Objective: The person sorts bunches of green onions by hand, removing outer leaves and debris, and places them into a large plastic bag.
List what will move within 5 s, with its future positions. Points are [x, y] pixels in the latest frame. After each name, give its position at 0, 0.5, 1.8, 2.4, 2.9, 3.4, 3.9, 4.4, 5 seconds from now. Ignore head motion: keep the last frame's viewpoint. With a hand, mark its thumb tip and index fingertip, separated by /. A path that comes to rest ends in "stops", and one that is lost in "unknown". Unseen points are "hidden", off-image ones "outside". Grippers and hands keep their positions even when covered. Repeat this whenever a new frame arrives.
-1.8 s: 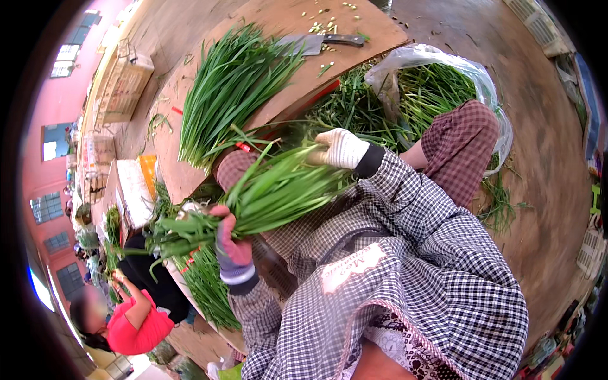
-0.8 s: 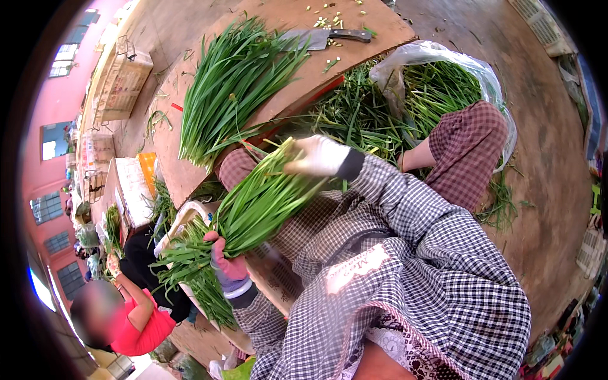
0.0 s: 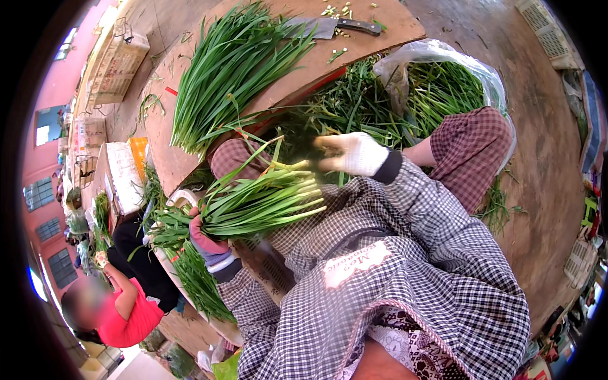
bunch of green onions: [242, 207] [243, 213] [252, 207] [257, 202] [247, 206] [247, 207] [254, 216] stops
left hand: [202, 217]/[197, 206] [201, 218]/[196, 207] [210, 220]/[207, 208] [224, 233]/[218, 220] [217, 240]/[206, 231] [215, 238]/[206, 229] [216, 242]/[205, 232] [216, 242]/[201, 229] [217, 242]/[207, 229]
right hand: [325, 163]/[320, 144] [333, 116]/[333, 116] [329, 126]/[326, 130] [296, 144]/[293, 135] [393, 98]/[397, 91] [290, 169]/[286, 159] [304, 129]/[304, 124] [276, 142]/[279, 145] [282, 158]/[284, 157]

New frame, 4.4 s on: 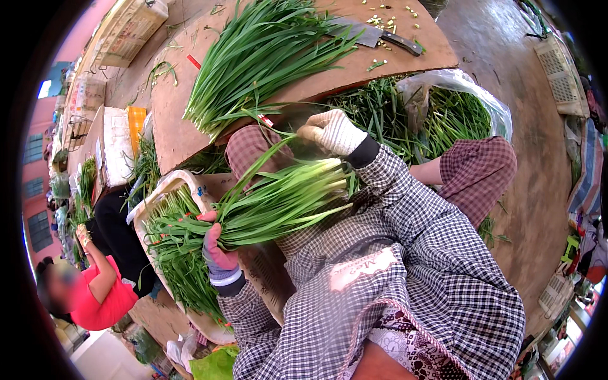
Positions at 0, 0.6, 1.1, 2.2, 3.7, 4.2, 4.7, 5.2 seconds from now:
bunch of green onions: [258, 209] [259, 204] [259, 209] [255, 195] [254, 183] [248, 174] [250, 172] [263, 174]
left hand: [216, 230]/[201, 213] [216, 229]/[207, 213] [218, 229]/[214, 215] [207, 221]/[204, 208] [208, 196]/[214, 183] [208, 194]/[213, 182] [211, 194]/[217, 181] [217, 189]/[225, 177]
right hand: [301, 135]/[301, 139] [304, 153]/[304, 152] [351, 129]/[353, 131] [338, 153]/[335, 150] [332, 152]/[332, 148] [346, 162]/[344, 144] [321, 169]/[315, 145] [322, 162]/[318, 152]

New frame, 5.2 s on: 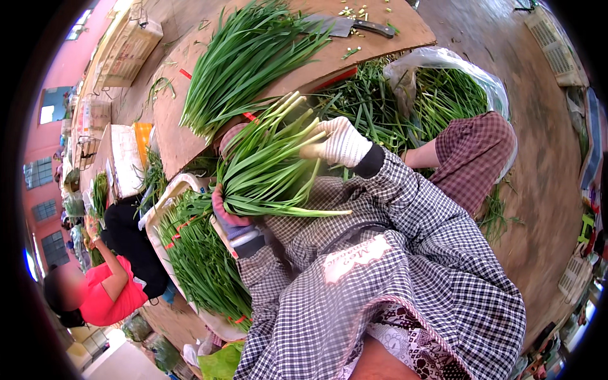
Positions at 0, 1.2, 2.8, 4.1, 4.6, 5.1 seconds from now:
bunch of green onions: [255, 171] [239, 171] [249, 176] [246, 185] [209, 205] [260, 49]
left hand: [216, 190]/[223, 178] [211, 200]/[215, 189] [211, 200]/[211, 186] [203, 202]/[208, 186] [188, 208]/[187, 190] [200, 55]/[215, 23]
right hand: [305, 153]/[301, 144] [281, 143]/[280, 137] [309, 122]/[306, 120] [332, 104]/[335, 103] [350, 100]/[356, 86] [257, 103]/[257, 85]

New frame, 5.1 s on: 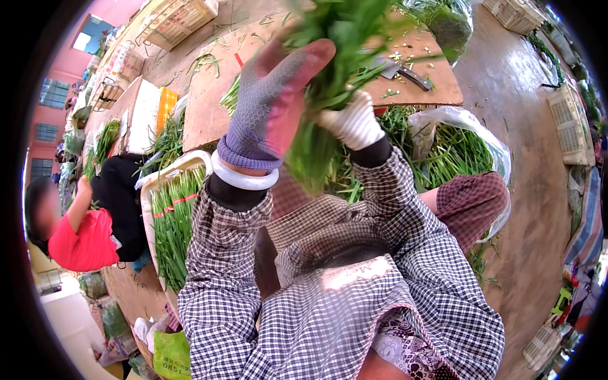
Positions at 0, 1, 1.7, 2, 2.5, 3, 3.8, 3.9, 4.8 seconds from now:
bunch of green onions: [334, 66] [340, 97] [348, 105] [350, 106] [352, 102] [348, 101] [347, 101] [351, 101] [353, 106]
left hand: [305, 50]/[311, 28] [332, 150]/[353, 152] [326, 145]/[349, 144] [345, 160]/[355, 157] [345, 158]/[348, 154] [348, 158]/[351, 154] [353, 161]/[354, 153] [349, 159]/[355, 153] [353, 163]/[362, 162]
right hand: [307, 112]/[311, 95] [379, 133]/[371, 130] [362, 139]/[360, 134] [369, 136]/[363, 133] [362, 144]/[362, 132] [350, 143]/[360, 133] [353, 148]/[356, 129] [359, 146]/[361, 132] [363, 153]/[371, 151]

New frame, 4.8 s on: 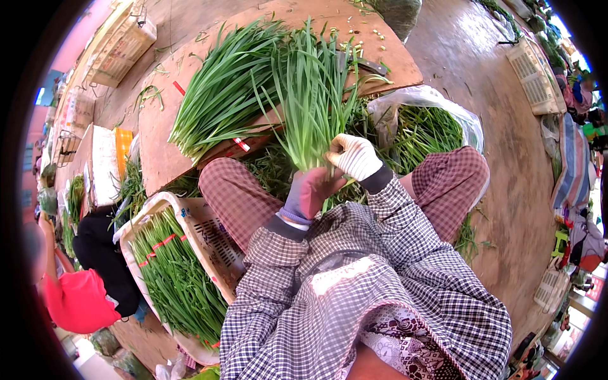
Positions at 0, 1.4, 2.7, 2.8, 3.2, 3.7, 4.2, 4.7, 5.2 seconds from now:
bunch of green onions: [308, 109] [310, 104] [311, 103] [308, 96] [309, 98] [335, 96] [305, 85] [306, 92] [311, 93]
left hand: [320, 169]/[329, 165] [316, 166]/[319, 155] [309, 153]/[326, 154] [302, 148]/[321, 150] [313, 154]/[319, 155] [347, 176]/[329, 148] [333, 158]/[338, 153] [332, 160]/[332, 152] [330, 150]/[334, 150]
right hand: [328, 155]/[335, 151] [324, 183]/[323, 178] [314, 226]/[313, 220] [333, 222]/[334, 217] [337, 171]/[342, 153] [325, 159]/[326, 148] [326, 153]/[346, 146] [322, 144]/[327, 128] [335, 140]/[343, 143]

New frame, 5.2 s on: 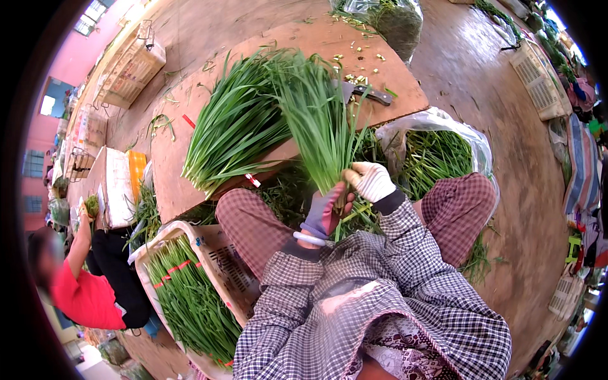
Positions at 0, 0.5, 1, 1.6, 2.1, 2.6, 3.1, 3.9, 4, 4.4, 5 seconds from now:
bunch of green onions: [319, 125] [321, 124] [323, 129] [323, 127] [326, 131] [331, 127] [331, 133] [331, 129] [336, 125] [359, 140] [349, 135]
left hand: [340, 183]/[344, 182] [341, 183]/[350, 184] [336, 185]/[348, 183] [329, 180]/[349, 177] [331, 190]/[341, 180] [330, 184]/[342, 179] [325, 184]/[342, 177] [344, 187]/[343, 187] [336, 194]/[331, 188] [332, 209]/[314, 174] [331, 201]/[329, 193]
right hand: [344, 172]/[353, 175] [340, 173]/[350, 168] [351, 168]/[357, 165] [342, 160]/[343, 154] [325, 205]/[322, 200] [349, 177]/[355, 170] [353, 173]/[352, 162] [340, 180]/[343, 163] [327, 192]/[335, 165] [331, 196]/[331, 185] [353, 178]/[352, 178]

